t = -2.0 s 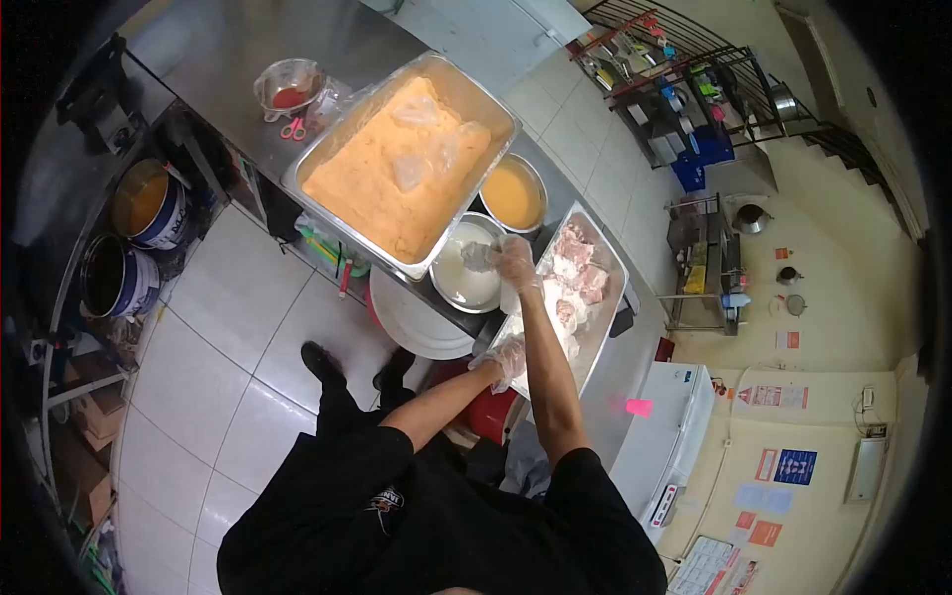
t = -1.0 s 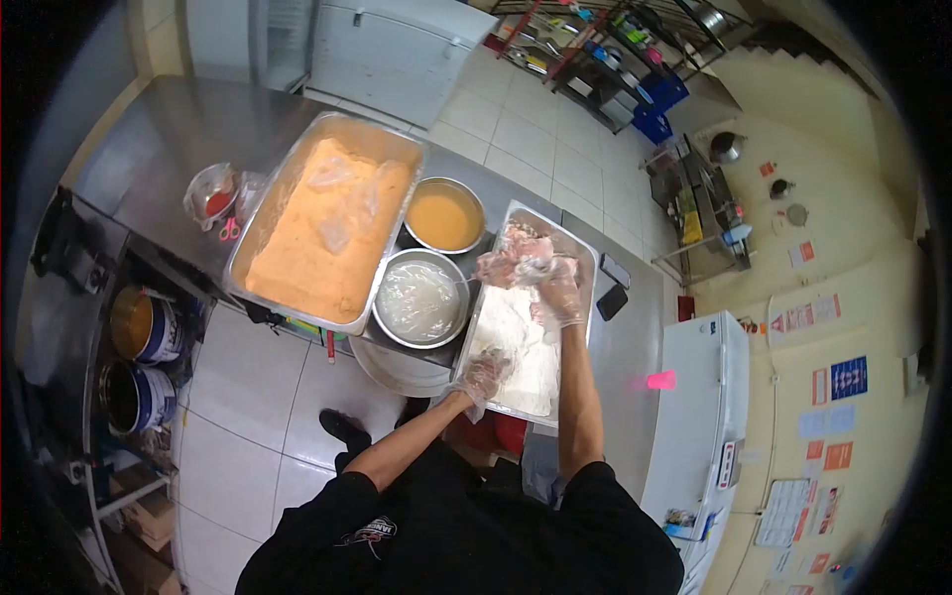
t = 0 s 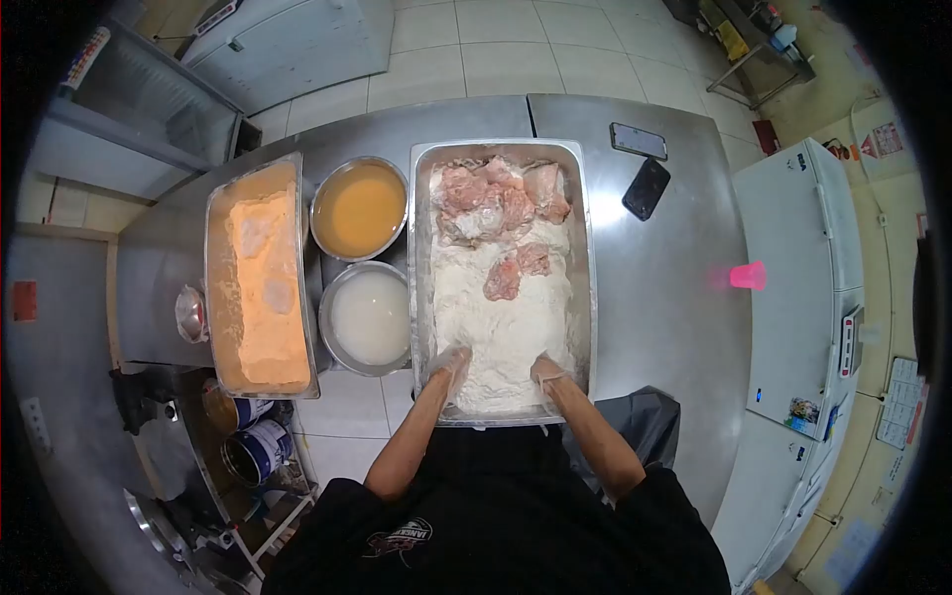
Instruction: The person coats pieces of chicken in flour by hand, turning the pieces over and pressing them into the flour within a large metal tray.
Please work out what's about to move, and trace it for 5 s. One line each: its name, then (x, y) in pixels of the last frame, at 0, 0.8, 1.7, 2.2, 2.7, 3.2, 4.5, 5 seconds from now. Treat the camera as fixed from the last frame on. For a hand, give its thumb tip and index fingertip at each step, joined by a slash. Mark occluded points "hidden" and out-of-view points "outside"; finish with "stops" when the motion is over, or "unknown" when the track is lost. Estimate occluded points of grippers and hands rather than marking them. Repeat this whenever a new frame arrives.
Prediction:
pile of chicken pieces: (497, 199) (496, 193) hidden hidden (490, 256) (493, 268) hidden hidden
left hand: (460, 353)/(466, 359) (448, 205)/(454, 206) (456, 221)/(449, 228) (453, 291)/(453, 293) (464, 295)/(469, 300) (475, 331)/(479, 334) (464, 247)/(456, 247) (453, 239)/(449, 240)
right hand: (540, 376)/(535, 372) (543, 223)/(544, 219) (522, 213)/(523, 210) (533, 278)/(533, 276) (550, 307)/(551, 308) (502, 325)/(497, 317) (516, 258)/(518, 250) (488, 230)/(488, 227)

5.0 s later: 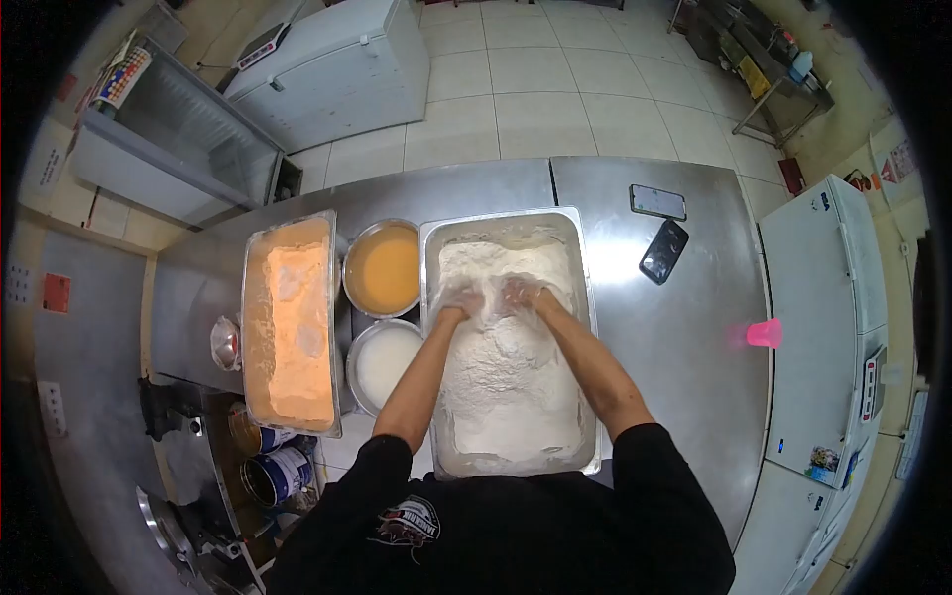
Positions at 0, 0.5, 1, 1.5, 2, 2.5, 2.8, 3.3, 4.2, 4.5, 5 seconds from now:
pile of chicken pieces: hidden (508, 327) (526, 317) (507, 323) (517, 304) (510, 315) (506, 320) (510, 337) (503, 332) (502, 338) (512, 326)
left hand: (473, 302)/(471, 302) (472, 358)/(483, 359) (492, 402)/(488, 398) (461, 360)/(474, 358) (482, 362)/(481, 361) (479, 298)/(478, 298) (470, 263)/(466, 266) (472, 342)/(472, 346) (487, 371)/(494, 375) (447, 344)/(469, 343) (485, 375)/(492, 380)
right hand: (505, 297)/(505, 294) (544, 339)/(539, 337) (542, 391)/(545, 381) (531, 385)/(534, 381) (533, 367)/(541, 363) (538, 290)/(539, 287) (506, 271)/(506, 270) (519, 307)/(522, 304) (536, 365)/(539, 361) (563, 361)/(551, 349) (531, 383)/(533, 381)

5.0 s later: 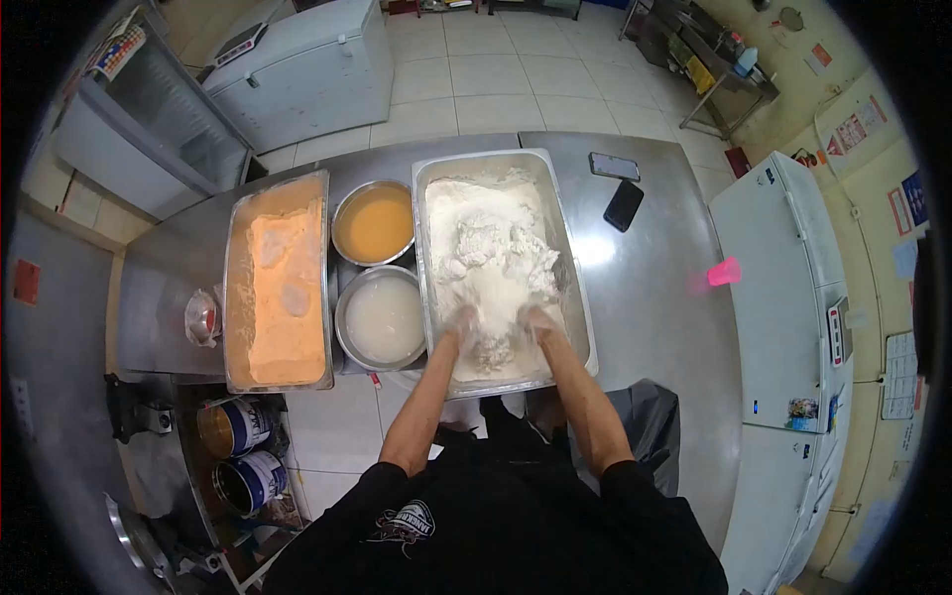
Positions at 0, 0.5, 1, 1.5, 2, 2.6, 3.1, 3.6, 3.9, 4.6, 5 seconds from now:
pile of chicken pieces: (503, 250) (503, 250) (503, 250) (503, 250) (503, 250) (503, 250) (499, 280) (488, 260) hidden hidden hidden
left hand: (478, 309)/(484, 316) (471, 304)/(470, 304) (453, 231)/(448, 237) (449, 202)/(445, 201) (462, 303)/(458, 309) (475, 334)/(468, 330) (469, 284)/(479, 289) (479, 310)/(484, 318) (477, 343)/(468, 341) (460, 240)/(461, 243) (451, 210)/(444, 216)
right hand: (521, 315)/(522, 315) (514, 312)/(513, 308) (504, 223)/(508, 225) (473, 223)/(474, 225) (519, 277)/(519, 275) (535, 318)/(536, 316) (527, 297)/(524, 289) (534, 333)/(535, 329) (548, 342)/(551, 340) (497, 238)/(500, 233) (483, 218)/(487, 212)

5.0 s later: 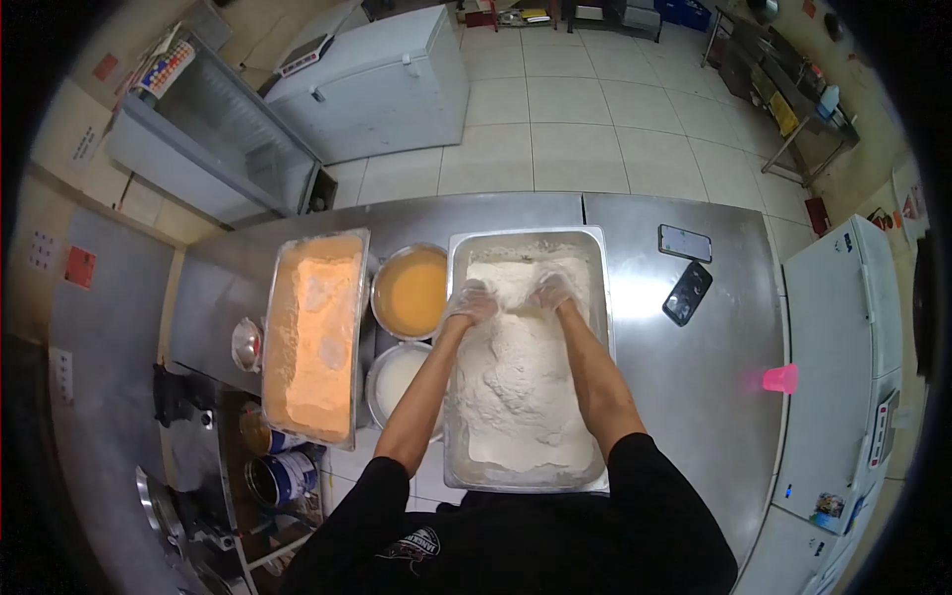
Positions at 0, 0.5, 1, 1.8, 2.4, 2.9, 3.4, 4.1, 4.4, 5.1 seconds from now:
pile of chicken pieces: hidden hidden (533, 329) (523, 347) (532, 315) (532, 315) (531, 314) (520, 355) (534, 369) (532, 347)
left hand: (488, 300)/(481, 304) (492, 370)/(487, 370) (497, 357)/(498, 362) (497, 380)/(519, 380) (487, 399)/(501, 399) (509, 405)/(508, 401) (497, 294)/(495, 294) (493, 293)/(492, 291) (502, 364)/(499, 364) (497, 400)/(495, 390)
right hand: (528, 301)/(535, 292) (560, 356)/(560, 360) (569, 341)/(574, 333) (561, 355)/(553, 351) (536, 415)/(538, 415) (540, 419)/(541, 418) (546, 294)/(544, 290) (512, 314)/(513, 311) (563, 356)/(562, 352) (564, 391)/(563, 380)

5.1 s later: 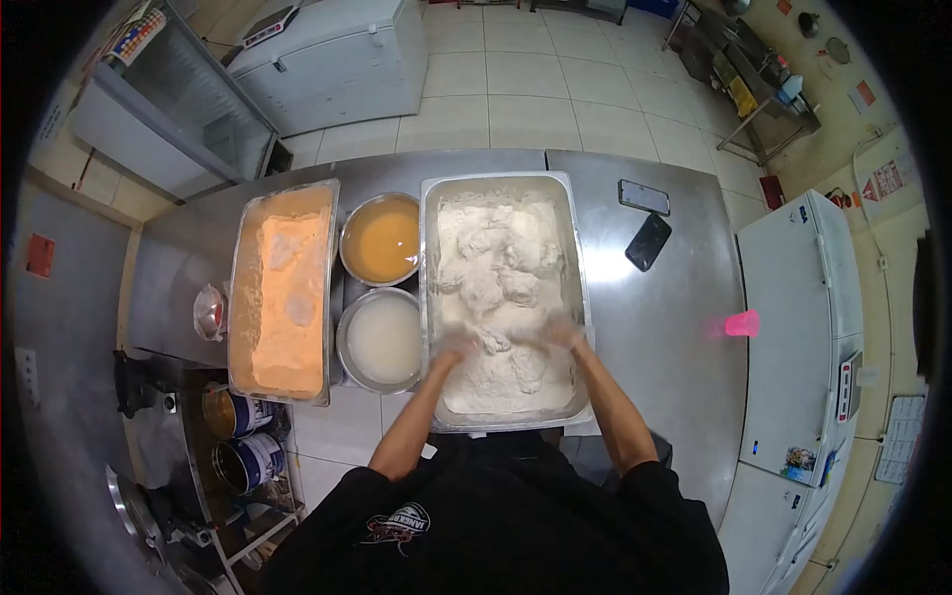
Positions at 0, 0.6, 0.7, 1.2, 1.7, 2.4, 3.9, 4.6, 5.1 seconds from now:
pile of chicken pieces: (503, 290) (499, 289) (500, 289) (505, 289) (505, 260) (495, 303) (513, 274) (503, 251) (502, 287)
left hand: (472, 343)/(469, 334) (468, 322)/(483, 327) (474, 333)/(481, 340) (469, 338)/(480, 341) (478, 328)/(475, 323) (468, 319)/(464, 316) (474, 354)/(469, 353) (477, 366)/(472, 370) (466, 330)/(478, 339)
right hand: (537, 331)/(535, 322) (546, 327)/(543, 324) (556, 336)/(555, 332) (534, 354)/(534, 357) (517, 330)/(520, 329) (524, 270)/(520, 268) (529, 337)/(529, 327) (528, 359)/(532, 341) (534, 324)/(536, 311)

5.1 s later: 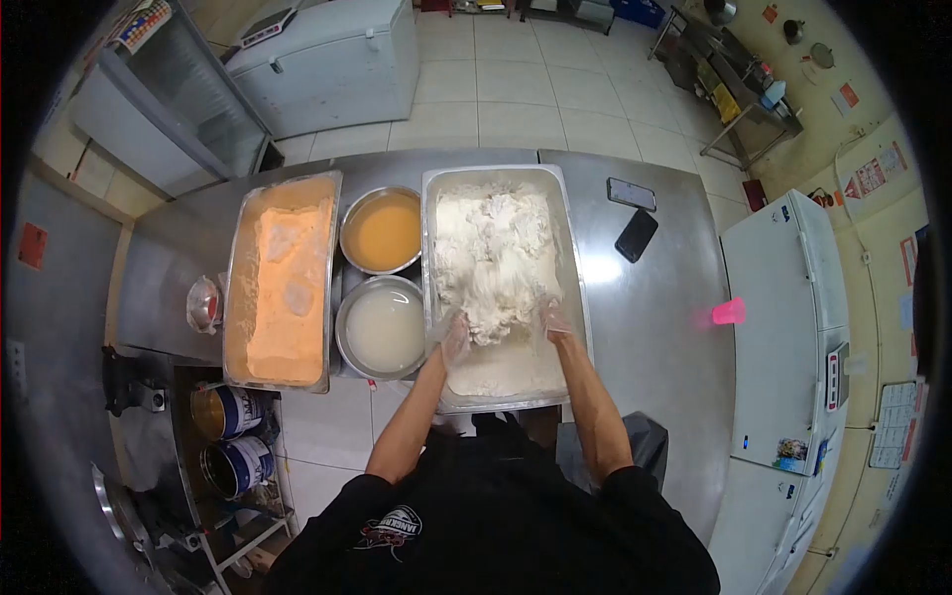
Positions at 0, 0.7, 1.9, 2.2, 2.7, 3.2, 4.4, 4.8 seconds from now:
pile of chicken pieces: (500, 275) (493, 255) (501, 290) (495, 289) (496, 232) (498, 260) (493, 266) (488, 262)
left hand: (467, 313)/(479, 322) (460, 258)/(455, 262) (471, 300)/(464, 301) (478, 295)/(477, 301) (473, 344)/(465, 344) (476, 305)/(479, 313) (447, 294)/(442, 285) (463, 237)/(462, 243)
right hand: (532, 310)/(533, 297) (528, 257)/(531, 259) (523, 270)/(528, 259) (520, 278)/(525, 266) (516, 322)/(526, 311) (538, 302)/(539, 294) (535, 270)/(535, 272) (507, 225)/(510, 222)

